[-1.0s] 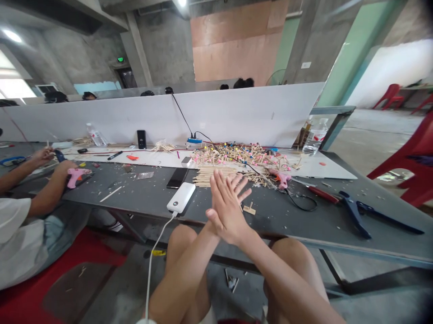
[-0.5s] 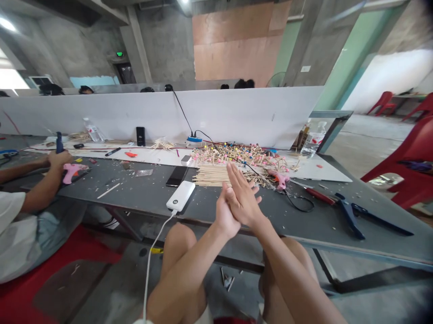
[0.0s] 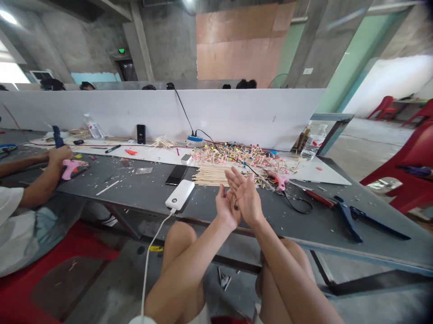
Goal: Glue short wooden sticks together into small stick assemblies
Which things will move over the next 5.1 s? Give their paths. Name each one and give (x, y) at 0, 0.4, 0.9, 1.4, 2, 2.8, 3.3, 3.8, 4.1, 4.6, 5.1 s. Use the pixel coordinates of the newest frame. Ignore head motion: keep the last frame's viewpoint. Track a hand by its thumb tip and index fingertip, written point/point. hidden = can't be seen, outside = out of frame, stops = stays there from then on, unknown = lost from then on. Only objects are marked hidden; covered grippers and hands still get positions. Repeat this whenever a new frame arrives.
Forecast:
small branched wooden stick assembly: hidden hidden hidden (235, 202) (237, 202) (233, 187) (237, 185) (237, 186) (237, 186) (240, 188) (240, 188)
left hand: (224, 183)/(240, 178) (213, 177)/(229, 173) (210, 174)/(225, 171) (223, 186)/(227, 187) (234, 205)/(232, 205) (230, 189)/(233, 191) (232, 188)/(234, 190) (232, 188)/(234, 189) (232, 188)/(234, 190) (236, 188)/(237, 188) (237, 187)/(238, 187)
right hand: (249, 175)/(229, 164) (229, 194)/(226, 190) (223, 196)/(218, 193) (242, 182)/(243, 181) (253, 175)/(248, 181) (248, 176)/(245, 181) (243, 181)/(241, 181) (240, 184)/(239, 182) (239, 185)/(237, 184) (247, 182)/(246, 181) (247, 179)/(246, 181)

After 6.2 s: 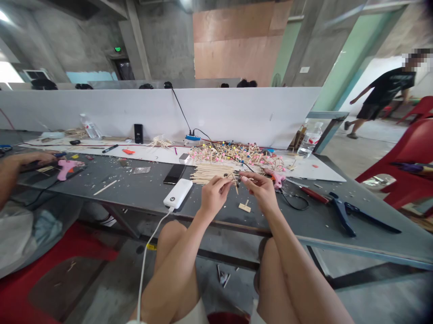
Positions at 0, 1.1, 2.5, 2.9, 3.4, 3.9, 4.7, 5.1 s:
small branched wooden stick assembly: (235, 183) (236, 183) (238, 191) (239, 191) (236, 186) stops
left hand: (232, 183)/(233, 182) (234, 183)/(232, 184) (237, 190)/(236, 192) (238, 190)/(236, 192) (236, 186)/(233, 189) (235, 186)/(232, 189) (231, 185)/(232, 184) (234, 186)/(234, 185)

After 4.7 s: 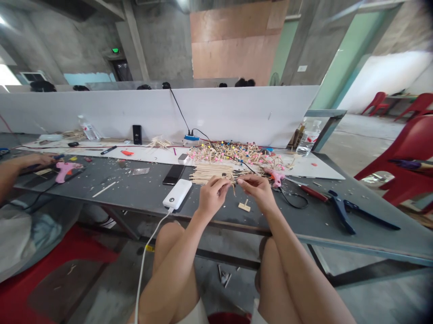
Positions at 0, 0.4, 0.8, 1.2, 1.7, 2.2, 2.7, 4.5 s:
small branched wooden stick assembly: (233, 184) (236, 186) (235, 185) (234, 183) (239, 186) (254, 178) (268, 194) (287, 196)
left hand: (230, 184)/(231, 183) (233, 186)/(233, 185) (231, 185)/(232, 183) (229, 183)/(232, 181) (233, 186)/(237, 187) (236, 200)/(238, 197) (249, 201)/(251, 205) (292, 156)/(295, 156)
right hand: (239, 180)/(239, 181) (242, 181)/(239, 181) (241, 183)/(240, 181) (240, 181)/(237, 181) (243, 178)/(243, 181) (258, 174)/(258, 178) (269, 187)/(269, 192) (289, 189)/(287, 198)

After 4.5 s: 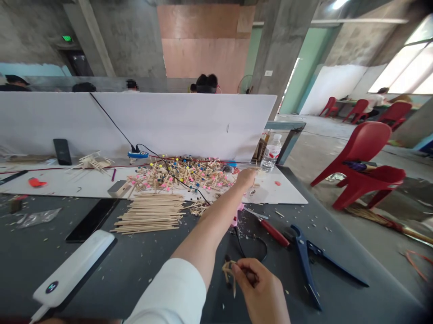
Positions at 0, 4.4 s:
dark blue cutting pliers: (310, 254) (280, 232)
left hand: (251, 182)/(255, 181) (130, 239)/(134, 241)
right hand: (231, 263)/(232, 273) (252, 256)/(261, 250)

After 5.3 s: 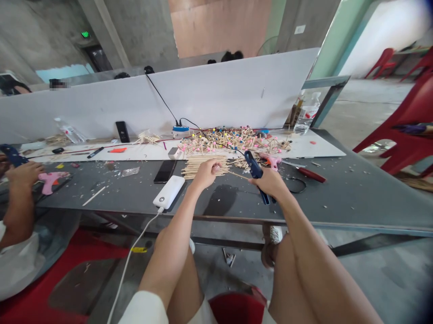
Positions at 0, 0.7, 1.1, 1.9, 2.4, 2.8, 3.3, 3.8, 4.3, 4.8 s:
dark blue cutting pliers: (257, 174) (255, 176) (253, 178) (258, 179) (254, 172) (252, 170) (247, 173) stops
long thin wooden stick: (234, 174) (242, 162) (233, 174) (239, 168) (231, 162) (229, 163) (226, 163) stops
left hand: (215, 167)/(222, 168) (232, 160)/(232, 157) (230, 170)/(226, 177) (239, 167)/(240, 169) (222, 165)/(225, 167) (220, 166)/(222, 167) (218, 166)/(221, 169) (216, 167)/(220, 169) (217, 167)/(220, 170) (219, 167)/(219, 172)

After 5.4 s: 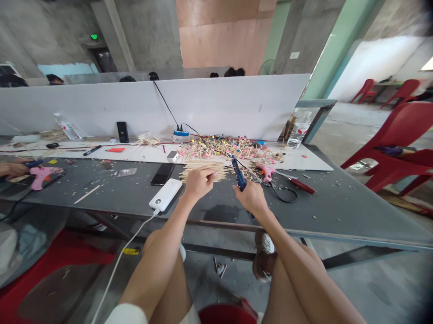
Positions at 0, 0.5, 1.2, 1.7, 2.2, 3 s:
left hand: (217, 172)/(217, 178) (218, 174)/(220, 176) (220, 172)/(223, 175) (217, 173)/(225, 171) stops

